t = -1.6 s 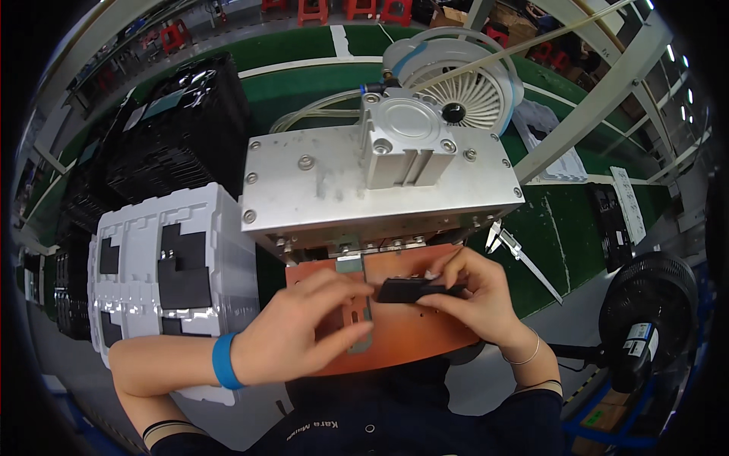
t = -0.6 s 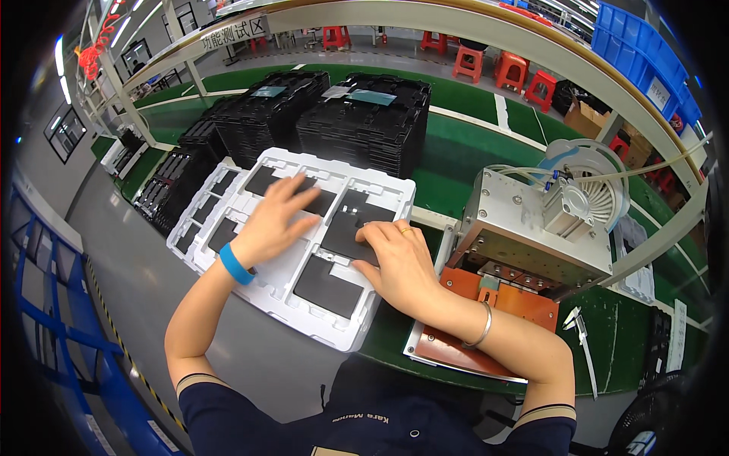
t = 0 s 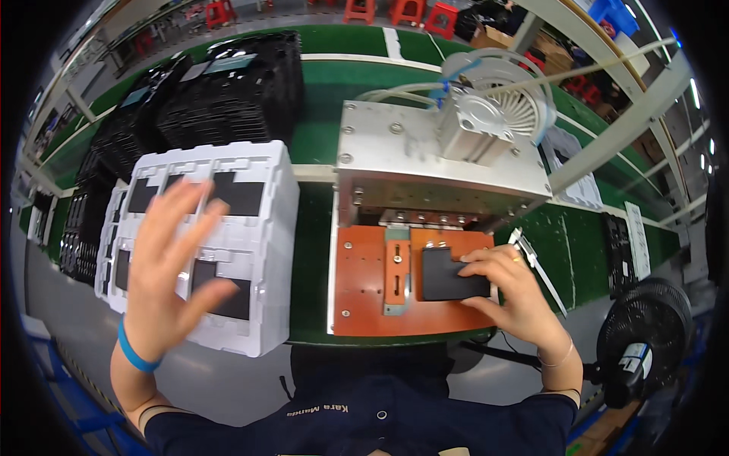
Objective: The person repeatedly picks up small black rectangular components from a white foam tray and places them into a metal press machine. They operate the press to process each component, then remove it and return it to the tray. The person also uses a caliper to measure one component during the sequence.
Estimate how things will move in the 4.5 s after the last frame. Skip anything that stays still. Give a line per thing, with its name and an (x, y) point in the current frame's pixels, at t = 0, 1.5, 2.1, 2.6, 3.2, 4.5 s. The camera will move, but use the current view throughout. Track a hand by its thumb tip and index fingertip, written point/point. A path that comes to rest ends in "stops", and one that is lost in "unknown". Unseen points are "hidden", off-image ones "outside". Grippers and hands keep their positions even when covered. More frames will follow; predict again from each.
black rectangular component: (452, 277) (427, 280) (425, 258) (428, 262) (425, 257) (156, 278)
black rectangular component: (222, 292) (222, 292) (222, 292) (222, 292) (222, 292) (203, 298)
left hand: (230, 285)/(222, 212) (389, 367)/(411, 303) (393, 349)/(409, 285) (392, 350)/(411, 286) (395, 346)/(410, 284) (135, 267)/(131, 267)
right hand: (465, 303)/(464, 274) (432, 312)/(437, 281) (431, 293)/(434, 265) (432, 294)/(436, 267) (434, 289)/(436, 267) (232, 322)/(226, 303)

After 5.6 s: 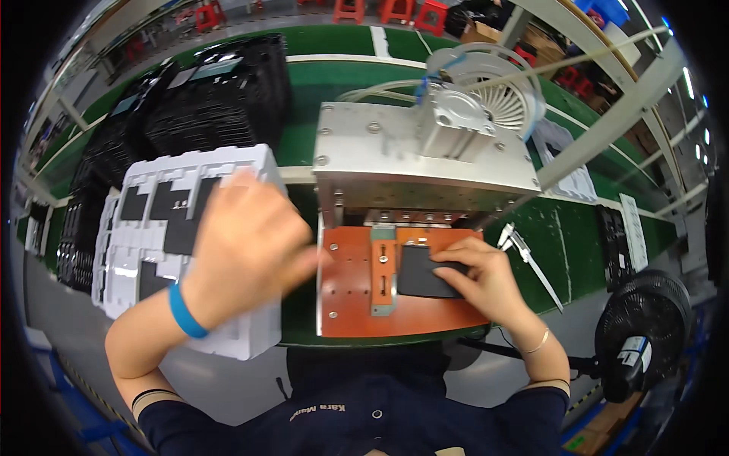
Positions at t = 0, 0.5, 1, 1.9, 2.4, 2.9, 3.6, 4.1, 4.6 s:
black rectangular component: (429, 274) (416, 277) (416, 275) (420, 259) (421, 266) (422, 279) (422, 279) (422, 276) (430, 267)
left hand: (315, 259)/(289, 242) (388, 361)/(406, 298) (387, 358)/(405, 297) (394, 353)/(409, 285) (392, 355)/(409, 291) (392, 358)/(407, 294) (391, 358)/(406, 294) (391, 355)/(406, 293) (401, 335)/(417, 276)
right hand: (443, 274)/(441, 258) (423, 275)/(410, 251) (422, 273)/(406, 246) (428, 291)/(431, 264) (429, 298)/(432, 269) (428, 305)/(431, 272) (428, 303)/(433, 272) (428, 299)/(435, 272) (438, 290)/(446, 268)

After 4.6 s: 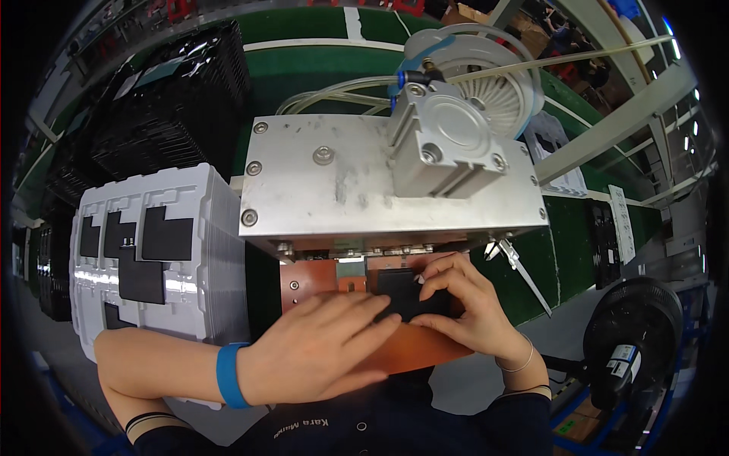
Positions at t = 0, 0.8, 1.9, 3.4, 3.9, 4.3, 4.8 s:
black rectangular component: (408, 294) (94, 309) (90, 316) stops
black rectangular component: (141, 278) (139, 278) (399, 315) (397, 287) (398, 290) (400, 301) (398, 286)
left hand: (376, 374)/(392, 314) (84, 307)/(72, 291) (323, 384)/(347, 342) (366, 385)/(380, 313) (364, 384)/(378, 318) (363, 385)/(377, 322) (364, 377)/(381, 318)
right hand: (417, 318)/(425, 296) (175, 299)/(157, 269) (413, 321)/(406, 293) (407, 318)/(411, 290) (408, 323)/(411, 294) (408, 327)/(411, 297) (408, 320)/(415, 296)

